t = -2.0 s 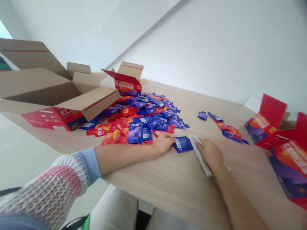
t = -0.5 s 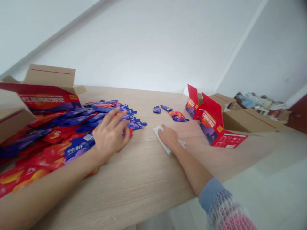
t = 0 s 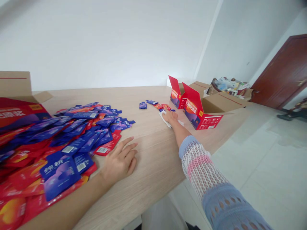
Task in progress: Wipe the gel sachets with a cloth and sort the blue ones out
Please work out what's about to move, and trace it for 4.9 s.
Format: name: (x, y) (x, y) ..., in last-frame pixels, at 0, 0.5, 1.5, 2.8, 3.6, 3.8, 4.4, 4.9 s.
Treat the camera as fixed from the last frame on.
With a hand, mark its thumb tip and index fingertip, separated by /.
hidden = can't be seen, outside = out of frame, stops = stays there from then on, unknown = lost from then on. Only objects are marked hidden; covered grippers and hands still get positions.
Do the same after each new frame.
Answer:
white folded cloth: (166, 120) (165, 126) (155, 144) (152, 131) (146, 136) (151, 132) (147, 141) (154, 146)
blue gel sachet: (166, 112) (161, 115) (139, 147) (141, 143) (138, 145) (140, 142) (136, 146) (138, 141)
right hand: (163, 113)/(167, 110) (159, 118)/(162, 117) (147, 129)/(153, 123) (147, 127)/(146, 120) (139, 132)/(145, 126) (147, 128)/(153, 127) (140, 135)/(143, 133) (143, 148)/(146, 145)

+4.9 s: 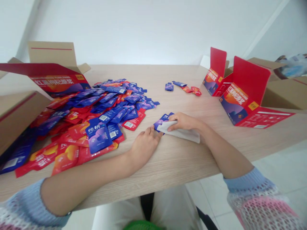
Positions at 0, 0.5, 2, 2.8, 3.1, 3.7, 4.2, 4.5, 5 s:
white folded cloth: (178, 132) (185, 116) (183, 118) (177, 124) (180, 119) (170, 122) (178, 119) (166, 136) (178, 121)
left hand: (153, 139)/(161, 132) (153, 139)/(161, 132) (155, 138)/(163, 132) (155, 139)/(163, 132) (154, 140)/(162, 132) (154, 139)/(160, 132) (152, 140)/(158, 135) (147, 142)/(153, 135) (142, 138)/(157, 134)
right hand: (167, 130)/(169, 129) (178, 108)/(182, 108) (177, 109)/(179, 106) (170, 118)/(171, 118) (175, 110)/(175, 106) (165, 114)/(164, 113) (175, 108)/(175, 102) (155, 130)/(152, 127) (176, 111)/(172, 112)

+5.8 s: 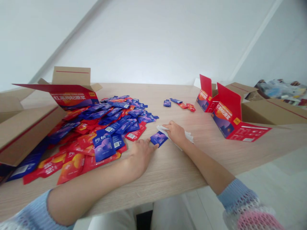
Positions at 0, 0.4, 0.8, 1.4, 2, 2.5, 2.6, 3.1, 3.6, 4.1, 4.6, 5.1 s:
white folded cloth: (167, 133) (177, 133) (162, 139) (182, 126) (162, 134) (171, 127) (171, 127) (174, 131) (161, 140) (167, 138) (169, 138) (171, 139)
blue gel sachet: (159, 138) (161, 137) (156, 143) (160, 137) (155, 140) (160, 138) (160, 139) (154, 133) (151, 141) (154, 139) stops
left hand: (146, 152)/(157, 146) (146, 158)/(157, 145) (147, 152)/(158, 146) (143, 151)/(156, 144) (143, 152)/(156, 147) (149, 150)/(153, 145) (157, 149)/(155, 143) (143, 136)/(146, 134) (145, 134)/(143, 127) (148, 138)/(148, 131) (151, 139)/(150, 132) (151, 139)/(153, 132)
right hand: (166, 128)/(161, 127) (176, 124)/(172, 121) (164, 135)/(155, 134) (182, 123)/(176, 121) (163, 132)/(153, 131) (172, 124)/(166, 122) (171, 124)/(166, 122) (172, 121)/(172, 119) (156, 139)/(153, 135) (161, 129)/(160, 127) (166, 126)/(164, 123) (163, 128)/(161, 126)

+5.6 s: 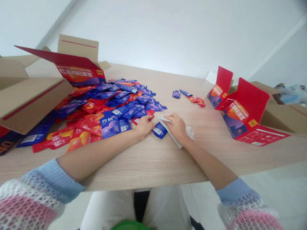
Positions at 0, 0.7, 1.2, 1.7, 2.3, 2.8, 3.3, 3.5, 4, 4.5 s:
white folded cloth: (170, 131) (174, 132) (176, 131) (177, 129) (169, 134) (175, 130) (175, 130) (169, 135) (177, 128) (171, 137)
left hand: (159, 126)/(155, 116) (157, 125)/(154, 116) (159, 127)/(159, 119) (160, 126)/(159, 119) (158, 128)/(161, 120) (158, 127)/(158, 119) (159, 125)/(155, 119) stops
right hand: (164, 120)/(162, 117) (171, 119)/(167, 118) (172, 119)/(169, 114) (171, 118)/(171, 119) (164, 128)/(161, 122) (165, 120)/(168, 122) (170, 116)/(169, 117) (160, 127)/(158, 120) (172, 117)/(174, 120) (167, 121)/(170, 120)

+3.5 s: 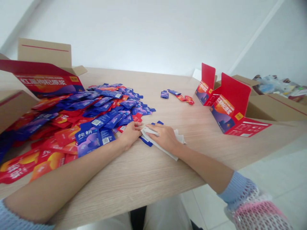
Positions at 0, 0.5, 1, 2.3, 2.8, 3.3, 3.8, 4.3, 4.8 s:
white folded cloth: (158, 142) (167, 132) (160, 143) (163, 139) (173, 129) (163, 140) (175, 128) (159, 143) (169, 131)
blue gel sachet: (147, 139) (151, 134) (147, 136) (149, 137) (152, 131) (149, 137) (151, 130) (148, 139) (149, 130)
left hand: (146, 133)/(143, 125) (145, 132)/(142, 125) (146, 132)/(141, 125) (147, 132)/(143, 125) (146, 132)/(142, 124) (148, 132)/(143, 124) (145, 130)/(137, 122) (149, 135)/(142, 123) (147, 137)/(140, 125)
right hand: (147, 134)/(145, 127) (160, 120)/(163, 123) (153, 127)/(157, 125) (154, 126)/(156, 123) (169, 116)/(171, 116) (152, 130)/(152, 126) (169, 116)/(172, 115) (148, 130)/(150, 121) (164, 119)/(167, 118)

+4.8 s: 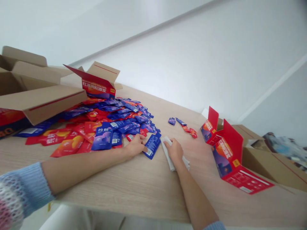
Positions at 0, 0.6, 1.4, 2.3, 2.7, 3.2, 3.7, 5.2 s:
white folded cloth: (168, 155) (175, 148) (166, 164) (171, 163) (171, 162) (171, 162) (171, 160) (185, 149)
blue gel sachet: (152, 146) (162, 148) (154, 154) hidden hidden hidden hidden hidden
blue gel sachet: (172, 121) (172, 121) (172, 121) (172, 121) (172, 121) (172, 121) (172, 121) (176, 138)
left hand: (148, 151)/(146, 139) (147, 145)/(154, 138) (147, 146)/(148, 147) (115, 111)/(119, 113) (121, 120)/(123, 124) (120, 121)/(126, 114) (120, 124)/(126, 120) (171, 144)/(173, 144)
right hand: (167, 142)/(170, 142) (179, 137)/(182, 137) (157, 154)/(157, 152) (164, 150)/(163, 149) (165, 151)/(164, 149) (165, 150)/(164, 148) (165, 150)/(165, 147) (189, 138)/(190, 138)

